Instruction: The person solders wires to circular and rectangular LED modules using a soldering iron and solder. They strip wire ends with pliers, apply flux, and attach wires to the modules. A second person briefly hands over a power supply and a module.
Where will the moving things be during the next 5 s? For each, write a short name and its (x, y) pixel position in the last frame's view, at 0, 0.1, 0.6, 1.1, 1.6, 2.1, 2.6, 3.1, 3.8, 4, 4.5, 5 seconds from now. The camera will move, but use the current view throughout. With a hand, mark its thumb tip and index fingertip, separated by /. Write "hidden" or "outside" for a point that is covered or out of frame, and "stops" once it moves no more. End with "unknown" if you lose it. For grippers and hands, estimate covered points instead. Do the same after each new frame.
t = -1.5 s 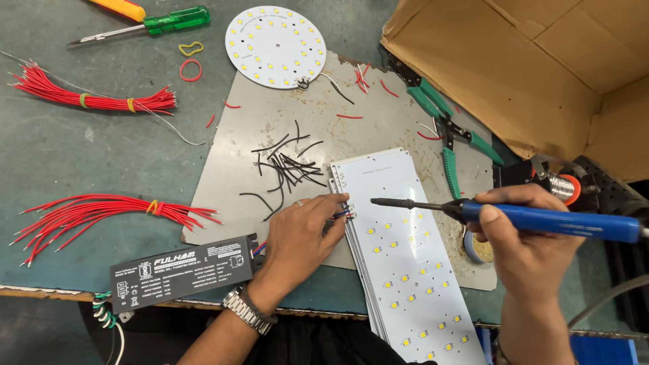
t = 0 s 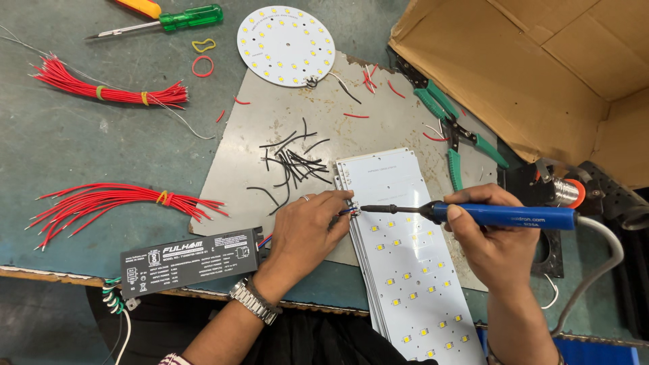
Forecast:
blue soldering iron: (446, 212) (446, 212) (439, 213) (451, 213) (485, 211) (572, 225) (544, 195) (525, 213) (529, 236) (519, 238) (543, 247) (412, 211)
small blue flux cup: (480, 253) (480, 253) (480, 253) (480, 253) (480, 253) (480, 253) (480, 253) (480, 253) (480, 253) (481, 259) (479, 255) (379, 241)
left hand: (347, 217)/(341, 214) (347, 217)/(341, 214) (347, 215)/(340, 214) (348, 217)/(342, 214) (346, 218)/(341, 215) (338, 223)/(336, 215) (338, 223)/(338, 215) (348, 224)/(346, 219) (349, 232)/(344, 232) (349, 235)/(346, 234) (353, 244)/(351, 238) (349, 249)/(347, 245)
right hand: (452, 207)/(454, 200) (451, 207)/(454, 201) (440, 209)/(442, 203) (455, 208)/(458, 201) (495, 209)/(497, 200) (575, 246)/(586, 222) (521, 213)/(531, 196) (506, 234)/(515, 217) (468, 277)/(514, 250) (469, 282)/(506, 249) (452, 273)/(518, 255) (372, 269)/(397, 230)

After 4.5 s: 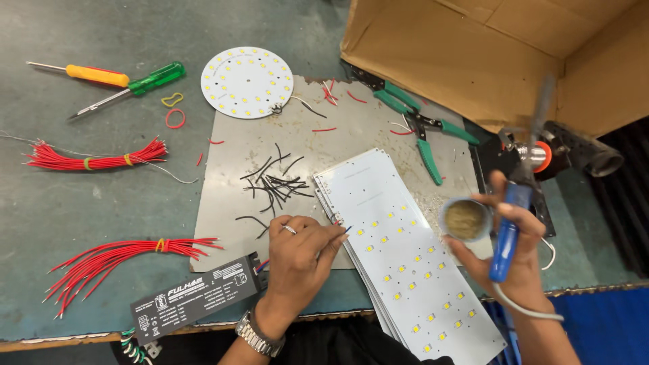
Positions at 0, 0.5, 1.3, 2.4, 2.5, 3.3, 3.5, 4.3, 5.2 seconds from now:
blue soldering iron: (518, 196) (390, 192) (387, 198) (548, 202) (561, 201) (562, 220) (558, 220) (513, 151) (522, 165)
small blue flux cup: (465, 219) (366, 226) (363, 229) (472, 214) stops
left hand: (344, 235)/(340, 230) (342, 241)/(338, 237) (343, 240)/(336, 239) (332, 230)/(327, 231) (329, 232)/(325, 233) (325, 229)/(321, 226) (321, 233)/(317, 232) stops
right hand: (446, 243)/(496, 209) (369, 255)/(377, 211) (370, 256)/(376, 217) (519, 220)/(543, 204) (555, 215)/(566, 203) (585, 211)/(568, 211) (581, 211)/(564, 210) (517, 137)/(509, 142) (536, 150)/(521, 156)

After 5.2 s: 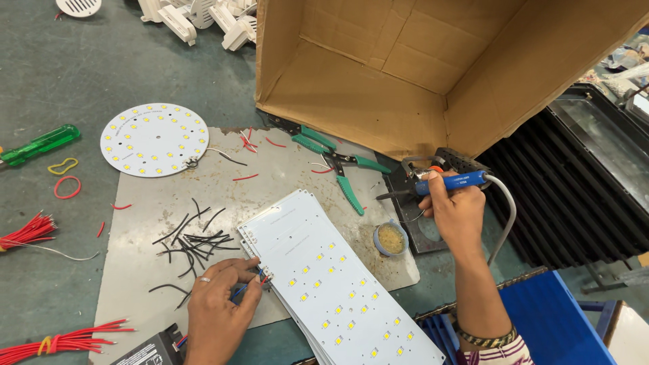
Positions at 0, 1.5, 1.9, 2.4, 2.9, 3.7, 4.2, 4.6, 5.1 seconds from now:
blue soldering iron: (426, 187) (352, 230) (337, 233) (334, 235) (339, 234) (338, 237) (327, 253) (341, 241) (331, 247)
left hand: (256, 283)/(252, 283) (264, 276)/(260, 278) stops
right hand: (433, 173)/(424, 179) (365, 216)/(358, 216) (349, 217)/(343, 219) (346, 220)/(340, 222) (351, 218)/(345, 220) (349, 222)/(344, 223) (337, 243)/(333, 240) (352, 228)/(346, 227) (341, 235)/(335, 234)

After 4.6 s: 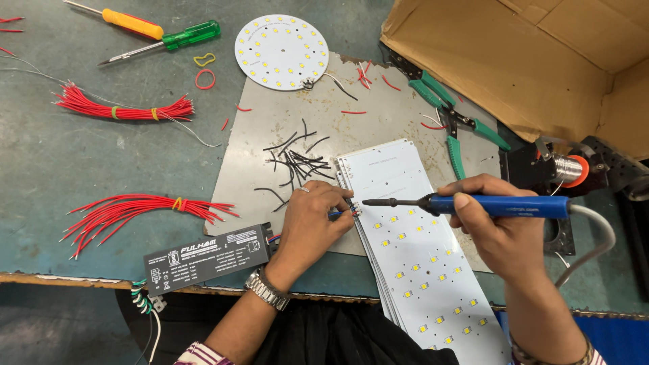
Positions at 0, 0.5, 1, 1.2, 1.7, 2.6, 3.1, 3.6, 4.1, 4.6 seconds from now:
blue soldering iron: (444, 204) (429, 207) (448, 207) (596, 220) outside outside stops
black Fulham power supply: (208, 259) (208, 259) (208, 259) (208, 259) (208, 259) (212, 260) (209, 273) outside outside outside
rectangular white LED module: (417, 253) (417, 253) (417, 253) (417, 253) (417, 253) (417, 253) (415, 266) (253, 266) (1, 265) outside
left hand: (347, 215)/(343, 215) (348, 215)/(342, 215) (347, 216)/(342, 215) (346, 218)/(340, 215) (338, 227)/(335, 222) (232, 285)/(217, 224) (224, 289)/(212, 242) (75, 321)/outside outside outside
right hand: (457, 195)/(448, 192) (441, 198)/(433, 195) (467, 198)/(457, 194) (618, 224)/(593, 218) outside (478, 315)/(487, 299) (471, 317)/(485, 310) unknown

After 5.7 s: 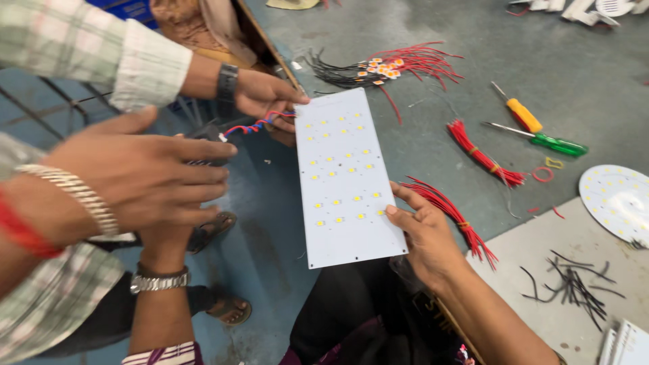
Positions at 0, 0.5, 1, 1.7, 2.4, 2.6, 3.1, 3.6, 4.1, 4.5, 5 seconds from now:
rectangular white LED module: (348, 177) (282, 139) hidden hidden hidden hidden hidden hidden hidden hidden hidden
short black wire piece: hidden hidden hidden hidden hidden hidden hidden outside (587, 356) (577, 343) (586, 347)
right hand: (387, 209)/(384, 187) (346, 215)/(342, 185) outside outside outside outside outside outside outside/(599, 363) (576, 362)/(587, 338) outside/(599, 342)

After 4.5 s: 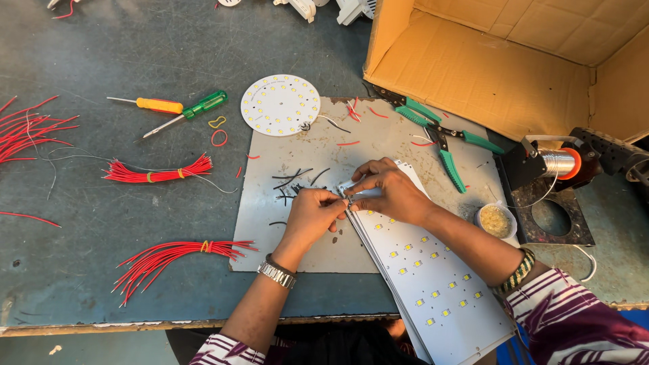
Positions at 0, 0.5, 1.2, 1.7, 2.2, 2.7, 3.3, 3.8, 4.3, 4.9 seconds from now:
green-handled cutting pliers: (448, 142) (448, 142) (448, 142) (471, 113) outside outside outside outside outside (360, 356)
short black wire piece: (348, 201) (347, 202) (287, 267) (291, 295) (282, 337) (319, 362) (338, 353) (336, 354) (334, 354) (322, 345)
left hand: (346, 203)/(345, 208) (347, 199)/(348, 205) (286, 275)/(290, 272) (288, 302)/(295, 293) (278, 348)/(282, 336) outside (336, 361)/(338, 358) (332, 360)/(337, 356) (331, 362)/(335, 355) (320, 352)/(323, 345)
right hand: (356, 213)/(347, 193) (356, 215)/(347, 193) (438, 190)/(453, 125) (460, 122)/(466, 95) outside outside/(337, 364) outside/(342, 353) outside/(345, 356) outside/(348, 349) outside/(340, 343)

